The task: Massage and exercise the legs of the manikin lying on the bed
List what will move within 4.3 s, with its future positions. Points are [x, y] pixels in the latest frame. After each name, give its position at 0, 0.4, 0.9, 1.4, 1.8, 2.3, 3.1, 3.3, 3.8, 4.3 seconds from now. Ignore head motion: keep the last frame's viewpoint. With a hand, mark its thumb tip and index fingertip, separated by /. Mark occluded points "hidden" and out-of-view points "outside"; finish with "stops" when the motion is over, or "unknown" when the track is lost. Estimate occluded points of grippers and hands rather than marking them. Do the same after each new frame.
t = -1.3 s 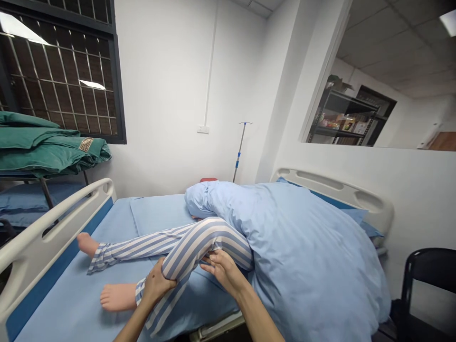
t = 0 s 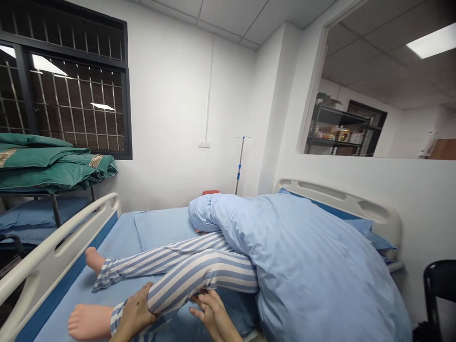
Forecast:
manikin leg in striped pajamas: [187, 278] [167, 296] [163, 305] [179, 283] [194, 264] [195, 266] [176, 284] [170, 290] [166, 309] [171, 297]
left hand: [147, 314]/[154, 287] [117, 321]/[132, 285] [112, 335]/[131, 295] [136, 323]/[143, 287] [161, 308]/[163, 287] [170, 312]/[171, 295] [119, 319]/[131, 288] [106, 319]/[123, 289] [94, 338]/[115, 307] [108, 333]/[123, 298]
right hand: [202, 296]/[201, 287] [187, 310]/[186, 311] [185, 317]/[184, 320] [210, 294]/[205, 290] [219, 271]/[213, 261] [212, 275]/[210, 258] [199, 300]/[200, 302] [196, 305]/[191, 302] [189, 321]/[186, 324] [200, 314]/[195, 311]

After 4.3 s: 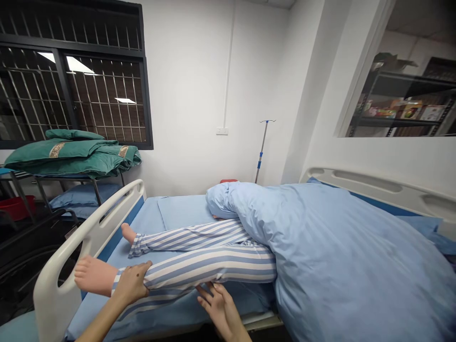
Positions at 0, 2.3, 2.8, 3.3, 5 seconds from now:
manikin leg in striped pajamas: [191, 269] [183, 270] [186, 270] [187, 278] [181, 285]
right hand: [218, 286]/[213, 283] [202, 287]/[202, 288] [197, 287]/[196, 289] [166, 292]/[167, 288] [136, 331]/[131, 317]

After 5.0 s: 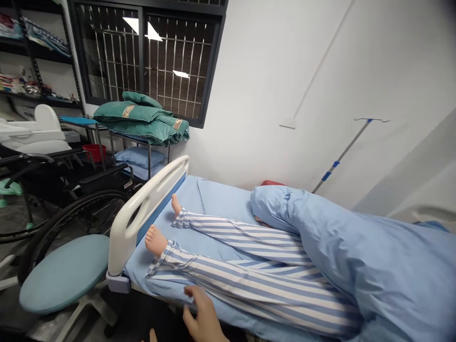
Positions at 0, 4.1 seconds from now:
left hand: [171, 333]/[171, 315] [169, 251]/[165, 238]
right hand: [189, 309]/[184, 293] [186, 240]/[184, 226]

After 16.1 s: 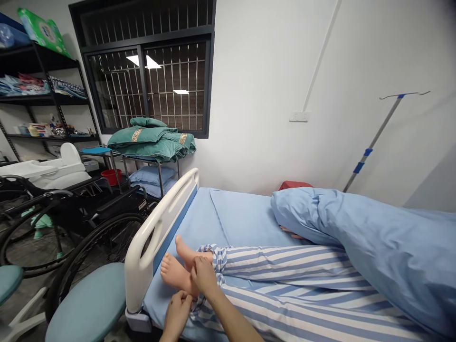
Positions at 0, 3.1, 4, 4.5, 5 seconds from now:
manikin leg in striped pajamas: [281, 317] [269, 297] stops
manikin leg in striped pajamas: [279, 264] [270, 259] [277, 259] stops
left hand: [189, 293]/[192, 302] [182, 237]/[183, 238] stops
right hand: [196, 266]/[193, 264] [189, 267]/[194, 255] [191, 272]/[196, 255] stops

